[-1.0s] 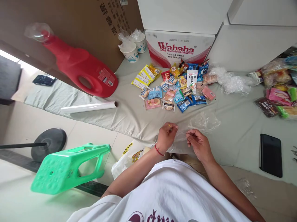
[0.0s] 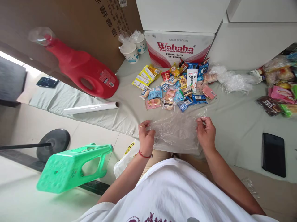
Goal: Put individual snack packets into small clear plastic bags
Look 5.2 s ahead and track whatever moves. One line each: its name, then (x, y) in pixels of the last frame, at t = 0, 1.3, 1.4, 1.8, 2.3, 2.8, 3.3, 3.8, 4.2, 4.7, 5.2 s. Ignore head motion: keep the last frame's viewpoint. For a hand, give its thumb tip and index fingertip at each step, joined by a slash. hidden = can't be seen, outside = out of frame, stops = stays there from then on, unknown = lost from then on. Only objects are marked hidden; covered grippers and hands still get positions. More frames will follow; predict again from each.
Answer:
clear plastic sheet: (175, 131) (189, 131) (180, 134) (180, 134) (180, 134) (180, 134) (180, 134) (180, 134) (180, 134) (177, 129) (178, 118)
dark blue snack packet: (200, 99) (201, 100) (208, 100) (212, 100) (221, 102) (181, 122) (176, 120) (178, 122) stops
dark blue snack packet: (185, 104) (185, 104) (185, 104) (182, 104) (212, 100) (177, 122) (173, 121) (176, 124) hidden hidden hidden
left hand: (153, 128)/(150, 122) (174, 127)/(176, 117) (174, 127)/(177, 117) (174, 127)/(177, 117) (175, 119)/(178, 111) (170, 119)/(172, 110) (170, 120)/(171, 111) (169, 120)/(171, 111) (161, 134)/(164, 125) (155, 133)/(157, 133) (147, 105)/(148, 100)
right hand: (198, 119)/(198, 121) (203, 104)/(200, 97) (206, 104)/(206, 96) (189, 104)/(178, 101) (209, 105)/(213, 99) (185, 126)/(180, 116) (175, 124)/(180, 117) (181, 126)/(178, 116) (189, 147)/(187, 137) (197, 139)/(193, 140) (206, 111)/(202, 105)

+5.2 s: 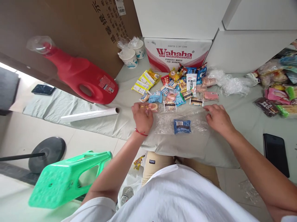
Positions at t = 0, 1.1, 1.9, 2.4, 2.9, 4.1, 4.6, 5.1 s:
clear plastic sheet: (180, 122) (182, 127) (190, 127) (187, 126) (185, 125) hidden hidden hidden
left hand: (149, 110)/(150, 106) (161, 127)/(165, 128) (179, 126)/(184, 127) (181, 128)/(181, 121) (183, 129)/(183, 128) (148, 131)/(151, 129) stops
right hand: (207, 114)/(202, 108) (183, 132)/(173, 131) (183, 139)/(177, 133) (194, 126)/(193, 124) (187, 129)/(180, 127) (277, 116)/(296, 116) (277, 106)/outside (283, 101)/outside

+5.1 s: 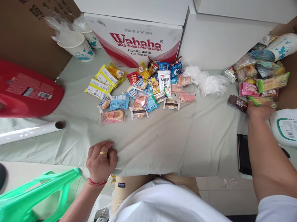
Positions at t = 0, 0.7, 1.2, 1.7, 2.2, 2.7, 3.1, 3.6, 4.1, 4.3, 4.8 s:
clear plastic sheet: (215, 84) (215, 84) (215, 84) (215, 84) (219, 84) (213, 61) (165, 109) (163, 109) (167, 107) (171, 107) (166, 114)
left hand: (111, 149)/(115, 145) (111, 148)/(115, 146) (152, 120)/(158, 122) (161, 107)/(163, 105) (161, 107)/(162, 105) (159, 105)/(162, 104) (159, 106)/(161, 107) (159, 105)/(160, 108) (161, 108)/(159, 109) (155, 105)/(155, 105) (155, 105)/(154, 106)

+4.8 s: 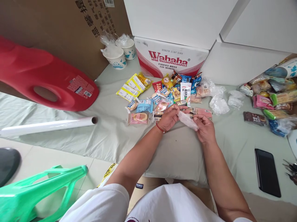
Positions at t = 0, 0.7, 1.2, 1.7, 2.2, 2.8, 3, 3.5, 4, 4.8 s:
clear plastic sheet: (188, 120) (182, 116) (187, 122) (195, 121) (194, 126) (184, 135) (180, 143) (185, 151) (179, 159) (172, 157)
left hand: (182, 111)/(178, 112) (178, 104)/(173, 109) (189, 120)/(182, 112) (183, 108)/(179, 111) (179, 120)/(169, 121) (177, 128)/(167, 138) (160, 134)/(158, 146) (172, 154)/(168, 135) (150, 134)/(151, 140) (137, 145)/(136, 148)
right hand: (194, 117)/(195, 117) (192, 120)/(192, 119) (193, 119)/(194, 119) (214, 115)/(212, 120) (219, 124)/(218, 125) (189, 141)/(195, 129) (198, 130)/(198, 129) (196, 140)/(198, 139) (203, 147)/(202, 148) (197, 140)/(197, 141)

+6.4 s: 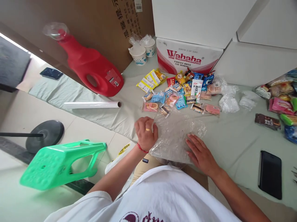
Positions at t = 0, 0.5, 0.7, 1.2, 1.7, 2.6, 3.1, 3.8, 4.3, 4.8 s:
clear plastic sheet: (176, 139) (185, 142) (181, 145) stops
white cracker packet with black stripe: (198, 108) (198, 108) (198, 108) (199, 111) (191, 102) (176, 135) stops
white cracker packet with black stripe: (165, 110) (165, 110) (165, 110) (165, 110) (165, 110) (165, 110) (165, 110) (165, 110) (161, 115) (194, 117)
left hand: (156, 126)/(156, 121) (170, 136)/(172, 126) (169, 135)/(171, 126) (167, 133)/(171, 124) (168, 133)/(170, 124) (168, 132)/(171, 122) (165, 133)/(168, 124) stops
right hand: (187, 153)/(182, 140) (201, 158)/(196, 146) (207, 137)/(202, 133) (197, 112)/(199, 107) (192, 106)/(191, 98) (176, 140)/(174, 129) (174, 123)/(174, 119) (183, 104)/(180, 103) (160, 116)/(163, 107) (201, 109)/(187, 109)

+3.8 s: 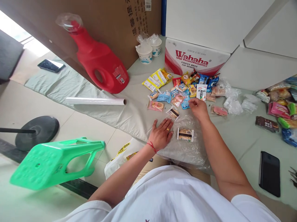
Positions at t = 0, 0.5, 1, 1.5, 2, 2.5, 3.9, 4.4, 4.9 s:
clear plastic sheet: (187, 146) (187, 146) (187, 146) (186, 142) (188, 141) (187, 139) (211, 154) (204, 138) (196, 126)
white cracker packet with black stripe: (185, 134) (185, 134) (185, 134) (182, 130) (179, 126) (176, 122) hidden (131, 159) hidden
white cracker packet with black stripe: (173, 113) (168, 114) (203, 116) (187, 134) (189, 135) (176, 121) hidden (131, 159) hidden
left hand: (172, 132)/(174, 122) (172, 132)/(174, 122) (172, 132)/(174, 122) (166, 127)/(171, 122) (186, 140)/(191, 127) (183, 126)/(180, 119) unknown
right hand: (189, 104)/(185, 103) (166, 115)/(168, 107) (209, 110)/(194, 109) (197, 127)/(192, 121) (203, 137)/(201, 133) (198, 145)/(194, 139) (197, 146)/(194, 140) (195, 139)/(190, 136) (184, 134)/(180, 132)

